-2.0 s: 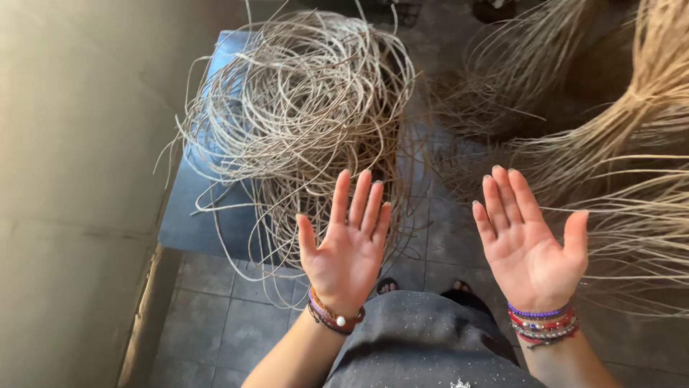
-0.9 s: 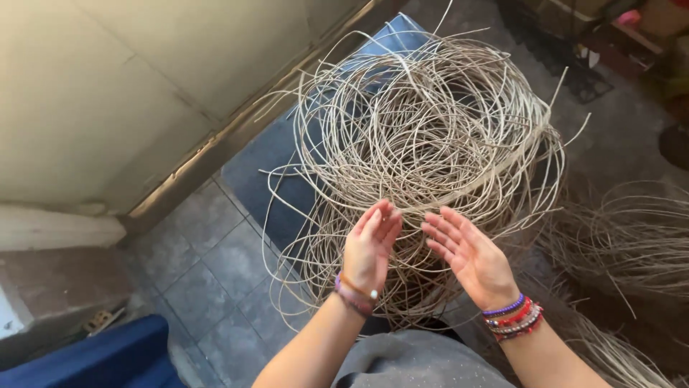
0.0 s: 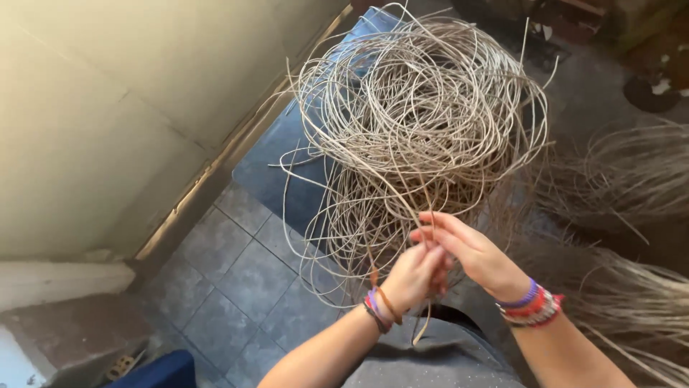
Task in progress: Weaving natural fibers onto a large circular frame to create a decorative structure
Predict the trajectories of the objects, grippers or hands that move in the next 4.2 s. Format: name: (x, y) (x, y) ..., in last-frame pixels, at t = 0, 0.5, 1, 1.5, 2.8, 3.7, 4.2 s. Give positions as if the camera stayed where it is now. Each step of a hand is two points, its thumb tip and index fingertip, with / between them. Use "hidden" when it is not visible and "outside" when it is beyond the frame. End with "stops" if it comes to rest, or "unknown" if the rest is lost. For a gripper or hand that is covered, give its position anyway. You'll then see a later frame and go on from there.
thin tan fiber strand: (422, 237) (463, 241) (467, 202) (447, 285) (477, 352) outside outside
left hand: (442, 248)/(450, 263) (350, 203)/(362, 204) (417, 247)/(424, 264) (356, 182)/(359, 192) (474, 349)/(469, 368) outside outside
right hand: (438, 237)/(417, 217) (482, 251)/(465, 265) (474, 223)/(458, 228) (466, 302)/(444, 309) (476, 372)/(449, 378) outside outside

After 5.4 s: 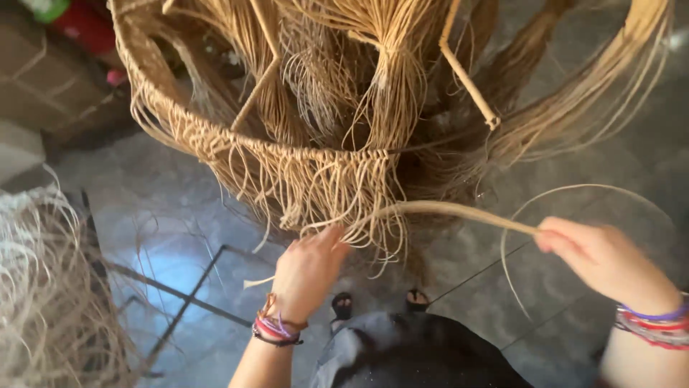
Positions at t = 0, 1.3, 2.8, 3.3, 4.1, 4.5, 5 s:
thin tan fiber strand: (495, 220) (431, 223) (456, 175) (412, 143) (451, 141) (439, 163) (438, 165)
left hand: (343, 246)/(341, 237) (425, 239)/(422, 214) (419, 205)/(414, 199) (432, 179)/(403, 138) (450, 133)/(434, 124) (431, 187)/(437, 182) (410, 167)/(431, 131)
right hand: (550, 239)/(546, 253) (442, 233)/(450, 233) (495, 145)/(475, 151) (425, 139)/(429, 137) (464, 158)/(458, 147) (451, 177)/(446, 190) (444, 177)/(438, 184)

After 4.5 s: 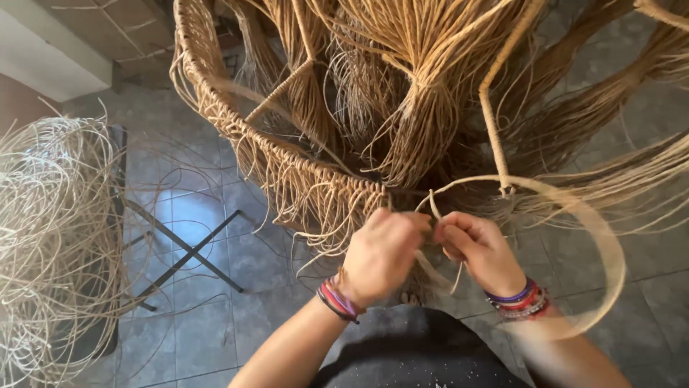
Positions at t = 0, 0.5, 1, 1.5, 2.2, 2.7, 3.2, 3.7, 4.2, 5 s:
thin tan fiber strand: (435, 209) (434, 210) (429, 210) (420, 214) (401, 208) (405, 198) (403, 202) (402, 204) (385, 206) (380, 191)
left hand: (415, 232)/(424, 229) (403, 205)/(432, 176) (406, 206)/(420, 190) (328, 205)/(342, 195) (317, 233)/(313, 237) (407, 234)/(419, 213) (367, 133)/(391, 144) (347, 127)/(372, 131) (341, 213)/(361, 236) (369, 235)/(382, 236)
right hand: (447, 225)/(437, 237) (441, 222)/(433, 227) (435, 227)/(423, 233) (434, 230)/(418, 233) (411, 225)/(395, 227) (420, 229)/(408, 229) (420, 226)/(413, 220) (419, 224)/(406, 216) (393, 258)/(399, 248) (388, 192)/(424, 202)

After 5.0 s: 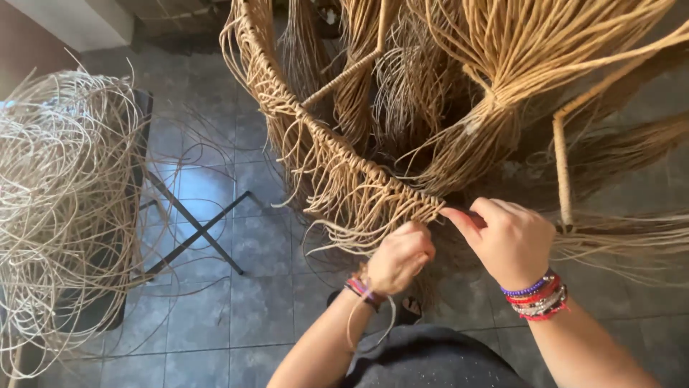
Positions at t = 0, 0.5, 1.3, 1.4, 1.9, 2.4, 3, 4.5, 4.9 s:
thin tan fiber strand: hidden hidden hidden hidden hidden outside (14, 262) (80, 242) (20, 254)
left hand: (423, 256)/(430, 256) (204, 269)/(222, 265) outside outside outside/(3, 219) outside outside outside (24, 271)/(46, 265)
right hand: (442, 211)/(480, 227) (266, 310)/(238, 294) (38, 255)/(2, 240) (37, 234)/(5, 221) (47, 210)/(25, 208) outside/(13, 240) (45, 260)/(61, 273) (143, 278)/(160, 285) (7, 245)/(13, 217)

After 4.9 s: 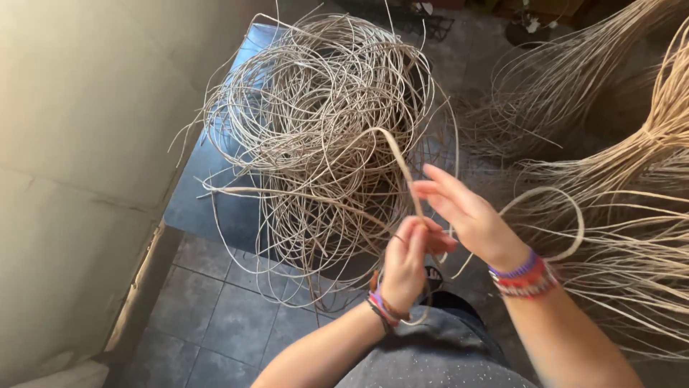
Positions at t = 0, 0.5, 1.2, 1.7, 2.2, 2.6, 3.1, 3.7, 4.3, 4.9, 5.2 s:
thin tan fiber strand: (417, 207) (361, 198) (442, 242) (504, 252) (565, 320) outside outside outside outside outside outside
left hand: (422, 226)/(439, 227) (374, 198)/(394, 203) (417, 207)/(448, 205) (496, 281)/(505, 295) (585, 285)/(618, 292) outside outside outside outside outside outside
right hand: (432, 199)/(424, 168) (443, 246)/(431, 238) (466, 270)/(454, 286) (504, 235)/(487, 247) (568, 338)/(560, 347) outside outside outside outside outside outside

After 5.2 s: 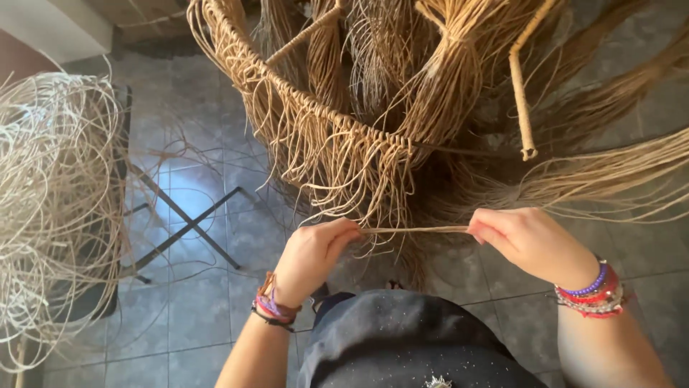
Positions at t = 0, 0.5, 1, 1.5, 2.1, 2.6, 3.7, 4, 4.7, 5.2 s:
thin tan fiber strand: (418, 230) (441, 234) (448, 219) (465, 151) (447, 139) (450, 147) (481, 176) (471, 179) (465, 197) (460, 199)
left hand: (356, 234)/(359, 234) (424, 232)/(424, 235) (428, 214)/(428, 223) (426, 203)/(432, 197) (457, 202)/(443, 156) (467, 194)/(440, 146) (476, 165)/(471, 160) (474, 202)/(479, 190) (473, 230)/(471, 227) (458, 264)/(442, 275)
right hand: (477, 228)/(488, 243) (465, 240)/(474, 244) (478, 230)/(480, 229) (507, 151)/(490, 145) (467, 138)/(468, 136) (470, 145)/(472, 152) (482, 195)/(477, 190) (478, 206)/(471, 204) (489, 203)/(482, 206) (481, 197)/(474, 202)

